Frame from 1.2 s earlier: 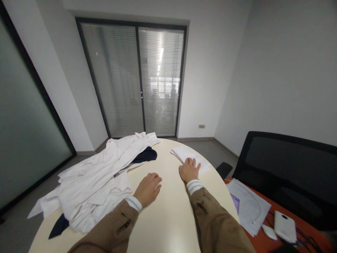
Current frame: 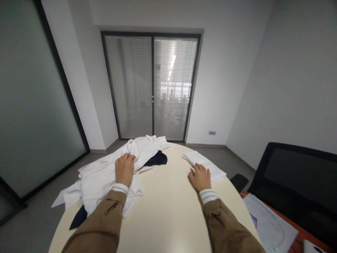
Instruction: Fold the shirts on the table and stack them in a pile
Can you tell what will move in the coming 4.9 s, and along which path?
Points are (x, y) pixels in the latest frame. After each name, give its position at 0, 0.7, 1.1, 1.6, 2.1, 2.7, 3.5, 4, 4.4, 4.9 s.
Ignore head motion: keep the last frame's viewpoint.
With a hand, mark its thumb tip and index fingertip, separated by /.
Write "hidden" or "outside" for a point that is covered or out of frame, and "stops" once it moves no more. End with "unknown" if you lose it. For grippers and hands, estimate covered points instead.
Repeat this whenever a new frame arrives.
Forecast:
white long-sleeved shirt: (116, 169) (150, 179) (164, 201) (163, 201) (163, 197) (161, 188) (164, 189) (165, 182) (161, 177) (164, 178)
left hand: (134, 159)/(135, 158) (171, 188)/(175, 190) (180, 181)/(179, 182) (168, 172)/(168, 174) (162, 163)/(167, 162) (146, 162)/(147, 154) (161, 170)/(146, 158) (158, 168)/(159, 170) (137, 154)/(134, 148) (156, 167)/(157, 164)
right hand: (192, 172)/(192, 166) (181, 170)/(179, 171) (174, 175)/(173, 176) (166, 180)/(166, 183) (173, 172)/(172, 169) (190, 164)/(185, 165) (181, 178)/(187, 161) (189, 172)/(189, 158) (187, 168)/(199, 156) (180, 179)/(178, 169)

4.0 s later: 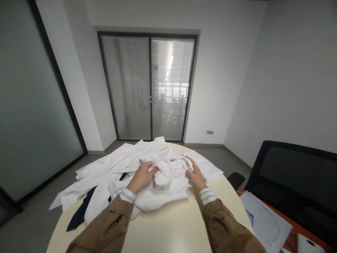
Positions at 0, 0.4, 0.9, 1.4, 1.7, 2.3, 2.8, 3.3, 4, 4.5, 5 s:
white long-sleeved shirt: (163, 181) (160, 176) (163, 178) (154, 176) (158, 176) (162, 178) (160, 177) (162, 179) (163, 178) (170, 173) (170, 169)
left hand: (157, 168)/(158, 169) (135, 154)/(133, 148) (155, 167)/(155, 164) (126, 151)/(112, 146) (139, 159)/(133, 145) (159, 172)/(157, 173) (136, 157)/(135, 164) (147, 168)/(142, 154) (153, 173)/(155, 166) (156, 171)/(155, 173) (154, 191)/(156, 184)
right hand: (187, 171)/(187, 157) (186, 167)/(197, 155) (179, 178)/(176, 168) (187, 172)/(183, 168) (173, 176)/(170, 167) (173, 174)/(168, 170) (192, 164)/(188, 162) (175, 176)/(185, 157) (167, 210)/(164, 193) (206, 156)/(203, 154) unknown

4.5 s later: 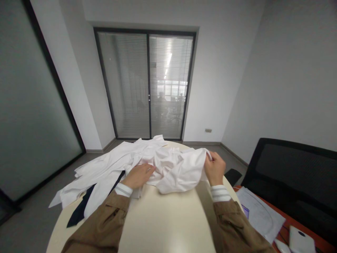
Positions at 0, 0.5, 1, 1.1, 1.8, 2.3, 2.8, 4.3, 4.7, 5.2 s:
white long-sleeved shirt: (168, 170) (168, 167) (167, 169) (166, 166) (168, 164) (168, 164) (169, 174) (167, 186) stops
left hand: (155, 168)/(154, 170) (153, 188)/(155, 181) (142, 178)/(149, 176) (141, 174)/(146, 173) (149, 180)/(155, 168) (158, 173)/(161, 173) (172, 188)/(164, 200) (127, 150)/(125, 142) (134, 153)/(125, 142) (144, 177)/(141, 168)

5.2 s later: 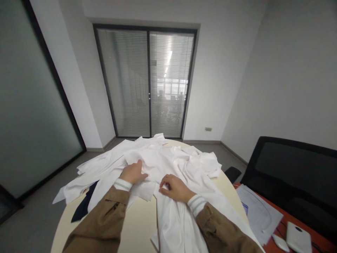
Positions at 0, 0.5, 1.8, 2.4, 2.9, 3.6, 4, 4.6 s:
white long-sleeved shirt: (170, 181) (172, 185) (159, 189) (161, 190) (161, 187) stops
left hand: (146, 173)/(143, 165) (152, 165)/(152, 168) (130, 172)/(130, 163) (141, 158)/(132, 150) (136, 162)/(136, 159) (136, 164)/(137, 159) (135, 165)/(138, 160) (136, 162)/(136, 160)
right hand: (160, 191)/(161, 188) (167, 179)/(163, 177) (176, 169)/(181, 160) (181, 168)/(177, 170) (180, 173)/(176, 180) (162, 178)/(163, 180) (164, 186)/(167, 186) (170, 167)/(173, 167)

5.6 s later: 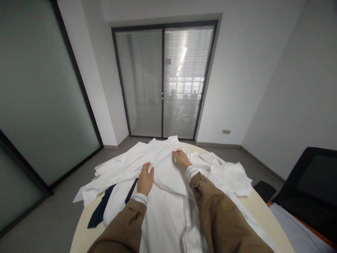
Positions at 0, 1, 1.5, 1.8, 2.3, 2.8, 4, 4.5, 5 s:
white long-sleeved shirt: (171, 193) (190, 215) (192, 215) (193, 213) (192, 211) (190, 207) (196, 224) (188, 208) (188, 205)
left hand: (152, 168)/(151, 164) (149, 170)/(152, 167) (158, 172)/(157, 165) (172, 192)/(175, 187) (171, 188)/(177, 186) (171, 188)/(176, 186) (168, 182)/(172, 180) (155, 170)/(154, 162) (158, 168)/(159, 165)
right hand: (172, 152)/(174, 153) (223, 197)/(214, 185) (226, 184)/(233, 187) (219, 188)/(225, 188) (230, 178)/(239, 184) (258, 173)/(255, 172) (194, 204)/(186, 206) (225, 164)/(226, 167) (214, 169)/(212, 175)

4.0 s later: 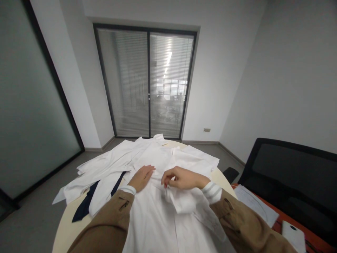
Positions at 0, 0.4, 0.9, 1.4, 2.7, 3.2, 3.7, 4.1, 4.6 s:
white long-sleeved shirt: (170, 193) (168, 189) (168, 187) (166, 183) (165, 180) (164, 181) (165, 180) (166, 188) (166, 188)
left hand: (152, 172)/(156, 170) (140, 163)/(140, 156) (143, 161)/(145, 158) (150, 155)/(149, 159) (151, 154)/(156, 149) (143, 147)/(141, 142) (135, 149)/(133, 149) (146, 159)/(147, 155) (159, 181)/(162, 171)
right hand: (170, 181)/(164, 184) (199, 153)/(201, 156) (190, 158)/(189, 163) (187, 160)/(182, 154) (185, 154)/(179, 150) (183, 147)/(189, 144) (194, 144)/(195, 143) (196, 165)/(198, 166) (211, 201)/(206, 198)

